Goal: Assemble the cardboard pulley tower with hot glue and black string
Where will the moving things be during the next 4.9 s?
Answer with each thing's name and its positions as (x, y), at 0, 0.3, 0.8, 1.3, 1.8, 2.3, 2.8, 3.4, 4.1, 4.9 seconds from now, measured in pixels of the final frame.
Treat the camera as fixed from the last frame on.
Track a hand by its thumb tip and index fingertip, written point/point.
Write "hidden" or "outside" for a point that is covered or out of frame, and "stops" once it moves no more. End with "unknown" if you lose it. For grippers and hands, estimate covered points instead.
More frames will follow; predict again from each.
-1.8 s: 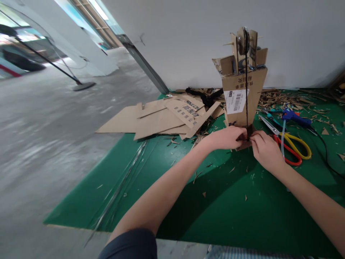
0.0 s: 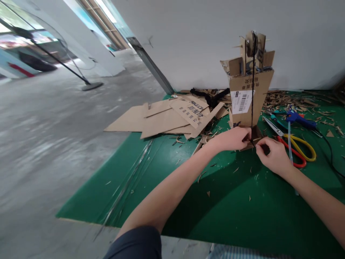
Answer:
cardboard pulley tower: (249, 91) (248, 89) (245, 89) (244, 89) (243, 88) (242, 90) (240, 91) (237, 91) (243, 89) (244, 90)
black string: (253, 92) (252, 91) (250, 91) (248, 90) (248, 89) (246, 90) (243, 91) (241, 91) (250, 89) (250, 90)
right hand: (258, 146)/(259, 148) (255, 144)/(253, 145) (254, 146)/(252, 148) (253, 150)/(249, 151) (254, 147)/(254, 148) (252, 144)/(254, 148) (256, 142)/(259, 148) (253, 143)/(251, 147) (252, 144)/(254, 143) (252, 147)/(252, 148)

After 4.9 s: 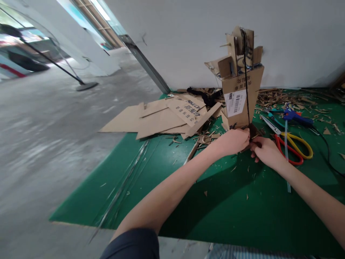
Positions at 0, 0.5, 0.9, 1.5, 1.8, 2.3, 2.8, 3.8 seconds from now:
right hand: (249, 145)/(249, 147) (253, 142)/(250, 140) (253, 140)/(251, 140) (254, 142)/(253, 143) (256, 142)/(254, 142) (255, 141)/(253, 140) (255, 141)/(254, 141) (257, 144)/(255, 143)

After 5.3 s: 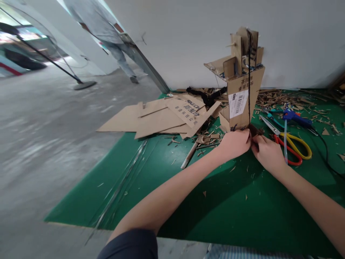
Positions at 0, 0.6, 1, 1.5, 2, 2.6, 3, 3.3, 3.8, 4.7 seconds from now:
cardboard pulley tower: (243, 89) (244, 89) (243, 90) (243, 90) (236, 88) (241, 89) (244, 91) (242, 90) (244, 90) (245, 92)
black string: (250, 89) (250, 89) (250, 90) (250, 90) (240, 88) (246, 89) (249, 90) stops
small cardboard basket: (253, 134) (253, 134) (253, 134) (253, 134) (252, 134) (251, 135) (248, 139) (248, 139) (251, 138) (248, 142)
left hand: (249, 138)/(246, 138) (249, 139)/(247, 141) (249, 143)/(248, 142) (248, 141)/(246, 143) (248, 138)/(246, 141) (250, 140)/(245, 141) (247, 144)/(243, 145) (250, 142)/(243, 144) (246, 141)/(246, 140) (244, 144)/(244, 144)

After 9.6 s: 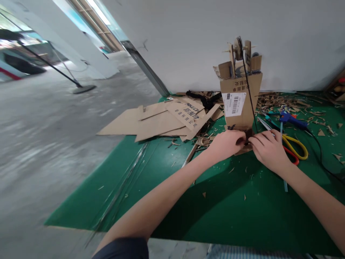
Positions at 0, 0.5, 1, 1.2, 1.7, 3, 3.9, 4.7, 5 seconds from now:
black string: (250, 94) (240, 93) (242, 93) (242, 93) (242, 93) (242, 93) stops
right hand: (255, 143)/(250, 141) (247, 145)/(249, 144) (248, 143)/(248, 144) (249, 144)/(248, 145) (249, 142)/(248, 144) stops

